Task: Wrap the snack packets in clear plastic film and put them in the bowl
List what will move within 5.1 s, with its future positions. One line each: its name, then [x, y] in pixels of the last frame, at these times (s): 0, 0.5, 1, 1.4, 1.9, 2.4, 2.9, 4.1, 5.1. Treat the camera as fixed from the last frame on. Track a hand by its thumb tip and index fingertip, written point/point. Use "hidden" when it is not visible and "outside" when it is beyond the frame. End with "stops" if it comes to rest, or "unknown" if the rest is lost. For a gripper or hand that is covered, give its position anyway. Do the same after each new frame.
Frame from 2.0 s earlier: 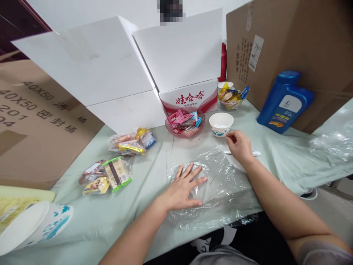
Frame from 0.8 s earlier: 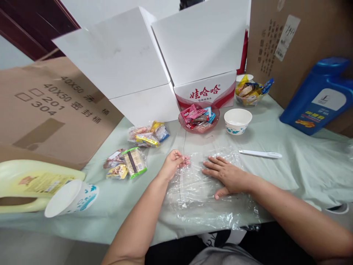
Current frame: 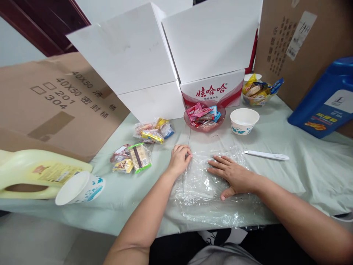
clear plastic film sheet: [211, 185] [211, 186] [211, 187] [212, 190] [215, 179] [206, 164] [206, 164] [213, 170] [210, 169]
left hand: [192, 156]/[189, 154] [178, 147]/[176, 146] [201, 172]/[201, 156] [203, 175]/[205, 161] [197, 164]/[198, 163] [196, 165]/[197, 161] [195, 187]/[196, 189] [186, 162]/[188, 158] [184, 159]/[180, 156]

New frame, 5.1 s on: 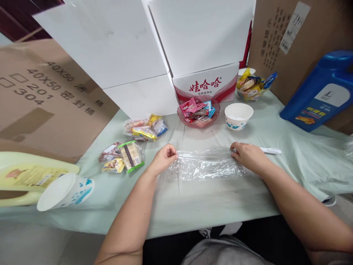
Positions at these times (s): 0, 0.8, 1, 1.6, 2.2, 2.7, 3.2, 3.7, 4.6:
clear plastic film sheet: [205, 165] [208, 165] [207, 167] [204, 166] [210, 166] [215, 161] [209, 158] [211, 158] [213, 161]
left hand: [179, 156]/[174, 153] [184, 157]/[185, 157] [185, 157]/[183, 158] [171, 152]/[171, 150] [186, 158]/[187, 157] [193, 172]/[196, 164] [191, 169]/[194, 158] [191, 170]/[194, 158] [192, 175]/[197, 162]
right hand: [233, 153]/[232, 149] [233, 153]/[232, 150] [233, 153]/[232, 149] [234, 153]/[232, 148] [234, 148]/[229, 144] [241, 145]/[241, 147] [235, 159]/[227, 143] [244, 150]/[239, 145] [238, 155]/[240, 153]

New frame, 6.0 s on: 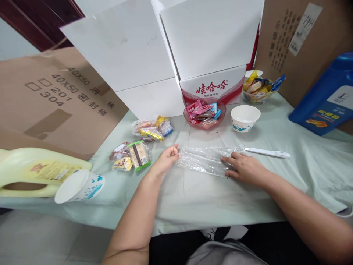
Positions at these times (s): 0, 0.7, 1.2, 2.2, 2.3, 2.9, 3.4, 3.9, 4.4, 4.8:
clear plastic film sheet: [205, 160] [205, 162] [213, 161] [208, 162] [207, 166] [215, 168] [225, 178] [224, 175] [223, 175] [223, 163]
left hand: [181, 155]/[175, 155] [178, 164]/[180, 154] [189, 174]/[194, 175] [180, 157]/[178, 158] [175, 154]/[175, 154] [212, 178]/[210, 161] [227, 212]/[238, 190] [225, 208]/[234, 189] [222, 201]/[230, 187] [215, 176]/[210, 175]
right hand: [226, 171]/[222, 159] [228, 172]/[223, 159] [242, 178]/[237, 172] [239, 156]/[241, 153] [239, 155]/[241, 152] [244, 172]/[235, 167] [224, 154]/[218, 157] [220, 158]/[218, 158] [226, 154]/[226, 155] [236, 145]/[235, 147]

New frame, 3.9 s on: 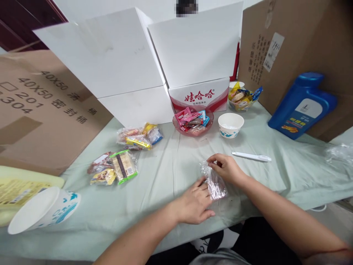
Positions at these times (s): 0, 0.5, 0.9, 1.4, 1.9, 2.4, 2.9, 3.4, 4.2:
clear plastic film sheet: [214, 181] [213, 182] [213, 170] [208, 175] [207, 168] [202, 169] [204, 168] [214, 151] [231, 123]
white pen-shaped cutter: [252, 157] [252, 157] [252, 157] [252, 157] [252, 157] [252, 157] [252, 157] [252, 157] [240, 152]
left hand: [215, 216]/[224, 196] [212, 209]/[219, 194] [204, 184]/[199, 183] [205, 188]/[199, 171] [204, 186]/[204, 185] [200, 180]/[198, 160] [200, 179]/[205, 171] [196, 174]/[198, 173] [198, 176]/[200, 174]
right hand: [209, 165]/[207, 164] [214, 160]/[214, 162] [223, 152]/[222, 153] [214, 161]/[211, 158] [208, 197]/[207, 184] [207, 167]/[208, 162] [211, 163]/[211, 162] [213, 175]/[203, 173] [243, 150]/[244, 148]

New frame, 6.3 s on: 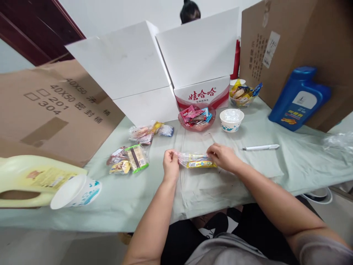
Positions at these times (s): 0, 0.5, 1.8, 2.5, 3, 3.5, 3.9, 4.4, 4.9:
clear plastic film wrapper: [194, 160] [201, 154] [204, 171] [207, 173] [202, 169] [203, 172] [204, 177] [206, 175] [196, 164]
bunch of yellow snack bars: [200, 161] [201, 153] [201, 153] [211, 150] [193, 119] [192, 122] stops
left hand: [176, 152]/[176, 153] [182, 154]/[183, 147] [197, 166]/[199, 161] [201, 157]/[207, 145] [184, 123]/[189, 112] [198, 160]/[197, 154] [196, 164]/[199, 150] [182, 167]/[183, 162] [177, 196]/[178, 198]
right hand: [209, 155]/[207, 155] [224, 144]/[221, 139] [222, 176]/[226, 163] [218, 167]/[217, 142] [217, 167]/[218, 147] [217, 169]/[222, 156] [210, 165]/[209, 149] [218, 154]/[218, 144] [231, 193]/[218, 175]

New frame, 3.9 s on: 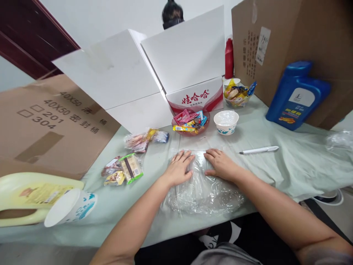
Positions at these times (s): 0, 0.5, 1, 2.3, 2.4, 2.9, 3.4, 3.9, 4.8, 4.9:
clear plastic film wrapper: [201, 184] [203, 183] [193, 172] [197, 175] [197, 175] [204, 175] [189, 173] [196, 169] stops
white pen-shaped cutter: [259, 150] [259, 150] [259, 150] [259, 150] [259, 150] [269, 150] [262, 150] stops
left hand: [191, 172]/[194, 156] [175, 176]/[177, 171] [171, 208]/[172, 211] [164, 167]/[163, 165] [159, 165]/[159, 163] [192, 187]/[194, 168] [170, 170]/[169, 162] [177, 193]/[176, 188] [171, 170]/[171, 171] [171, 170]/[170, 169]
right hand: [205, 172]/[204, 155] [212, 161]/[212, 149] [228, 204]/[213, 183] [219, 159]/[219, 157] [218, 159]/[219, 157] [229, 150]/[229, 146] [207, 178]/[205, 157] [225, 176]/[223, 181] [220, 159]/[222, 157] [220, 158]/[222, 157]

